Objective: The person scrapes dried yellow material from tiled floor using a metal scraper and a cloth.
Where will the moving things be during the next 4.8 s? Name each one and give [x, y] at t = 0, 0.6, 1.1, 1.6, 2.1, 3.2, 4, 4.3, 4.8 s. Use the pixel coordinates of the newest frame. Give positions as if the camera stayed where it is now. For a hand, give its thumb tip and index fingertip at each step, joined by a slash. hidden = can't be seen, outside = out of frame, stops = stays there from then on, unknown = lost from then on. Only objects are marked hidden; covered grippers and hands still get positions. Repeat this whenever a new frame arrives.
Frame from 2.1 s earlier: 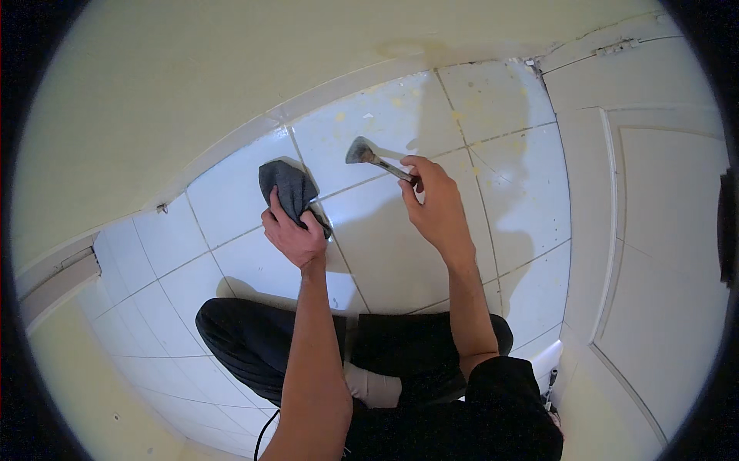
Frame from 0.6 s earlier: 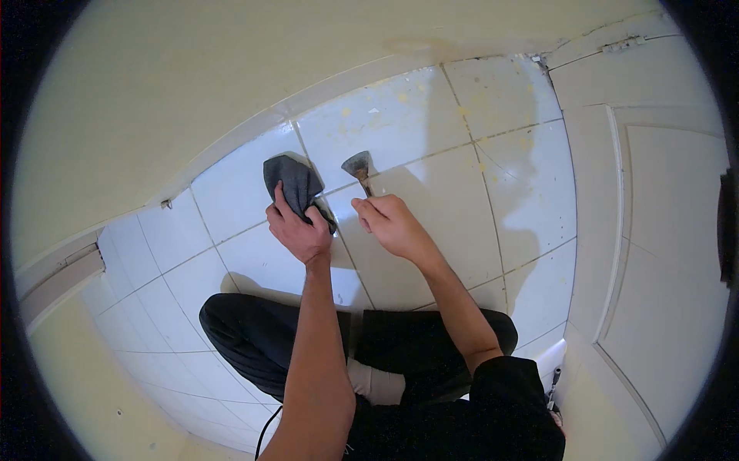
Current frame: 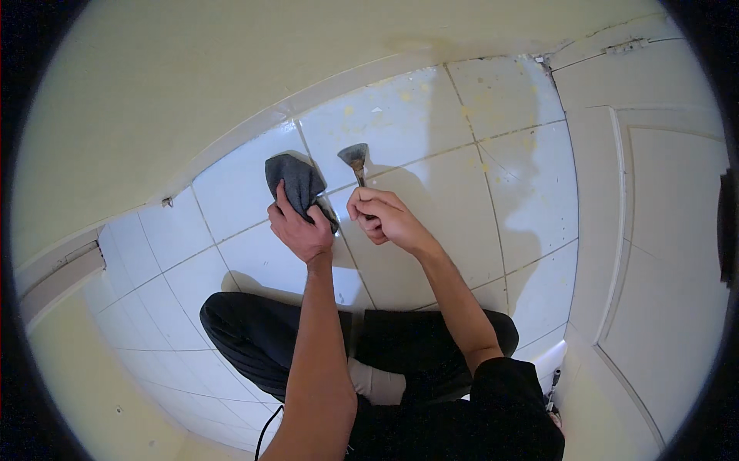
metal scraper: [358, 169] [354, 167] [360, 169] [361, 167] [357, 167] [380, 150] stops
right hand: [358, 200]/[357, 217] [359, 194]/[345, 201] [368, 188]/[357, 191] [369, 186]/[359, 190] [366, 188]/[357, 190] [391, 171]/[380, 171] [396, 167]/[386, 165] stops

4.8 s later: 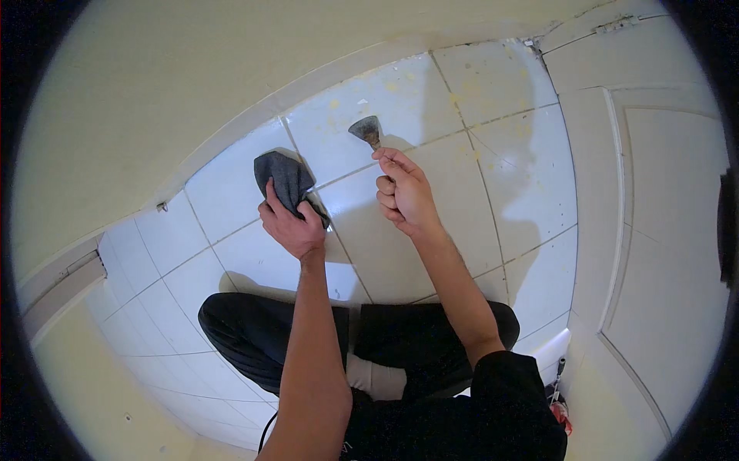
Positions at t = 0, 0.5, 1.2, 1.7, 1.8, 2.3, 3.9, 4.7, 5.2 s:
metal scraper: [372, 138] [371, 134] [369, 139] [373, 139] [374, 137] [384, 132] [391, 128] [415, 122] [397, 127]
right hand: [384, 157]/[375, 157] [382, 157]/[373, 157] [380, 158]/[370, 158] [381, 158]/[372, 157] [381, 159]/[372, 158] [394, 153]/[384, 150] [405, 156]/[409, 142] [438, 163]/[439, 142] [428, 160]/[428, 138]

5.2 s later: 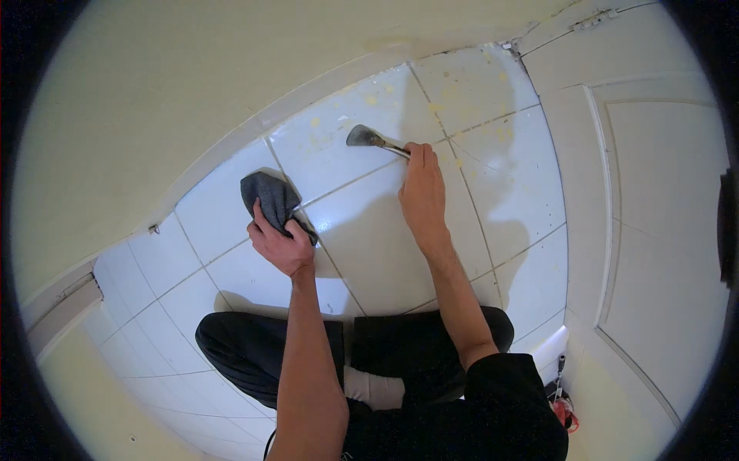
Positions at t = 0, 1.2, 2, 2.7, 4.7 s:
metal scraper: [378, 141] [364, 152] stops
right hand: [410, 171]/[409, 150] [385, 179]/[388, 166] [390, 182]/[397, 163] [413, 216]/[420, 218] [407, 223]/[410, 168]

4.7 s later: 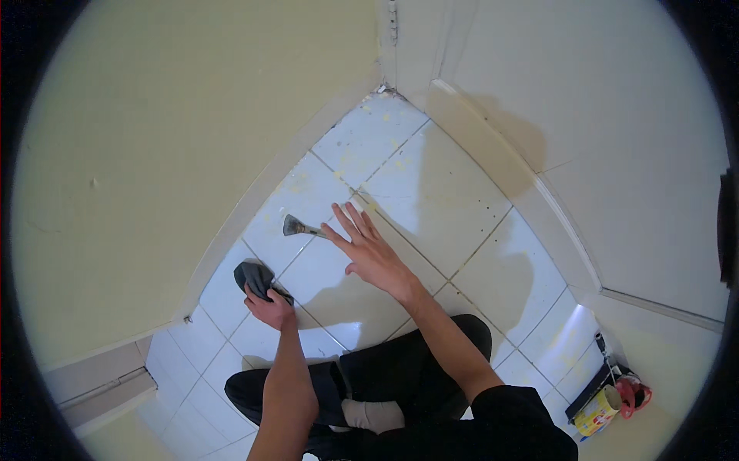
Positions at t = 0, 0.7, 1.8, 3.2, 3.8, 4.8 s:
right hand: [352, 269]/[328, 227] [344, 275]/[310, 245] [345, 256]/[343, 253] [348, 253]/[337, 241] [348, 253]/[335, 239] [347, 255]/[342, 248]

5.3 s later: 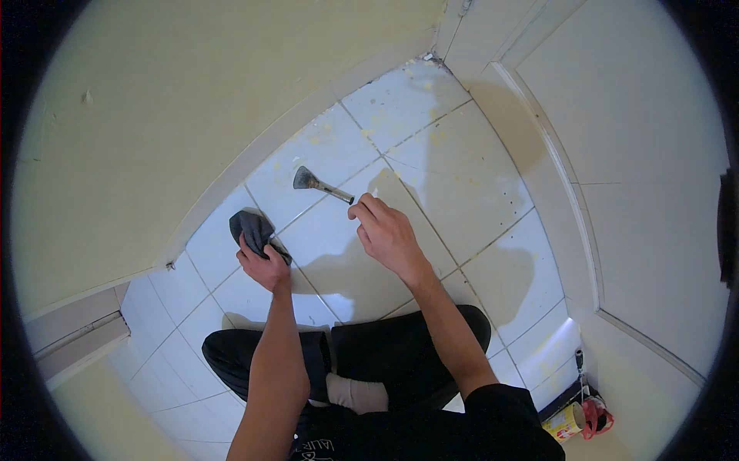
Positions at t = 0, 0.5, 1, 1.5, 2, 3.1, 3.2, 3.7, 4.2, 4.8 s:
metal scraper: [318, 184] [318, 184] [318, 184] [319, 186] [337, 197] [342, 196] [343, 194] [339, 180] [339, 176] [337, 187]
right hand: [362, 225]/[357, 217] [361, 222]/[360, 215] [358, 222]/[356, 209] [354, 211]/[348, 191] [364, 218]/[355, 191] [360, 206]/[361, 216] [361, 204]/[362, 211] [353, 195]/[364, 196] [348, 194]/[358, 193] [344, 197]/[356, 193]

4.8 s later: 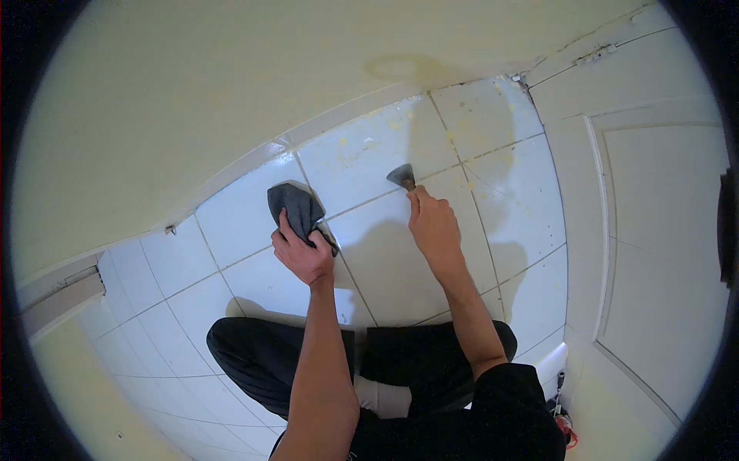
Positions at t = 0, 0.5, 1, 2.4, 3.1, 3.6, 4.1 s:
metal scraper: [408, 183] [423, 175] [432, 174] [432, 170] [425, 170] stops
right hand: [407, 195]/[417, 192] [422, 189]/[429, 191] [432, 189]/[440, 192] [431, 187]/[438, 191] [424, 185]/[433, 186] stops

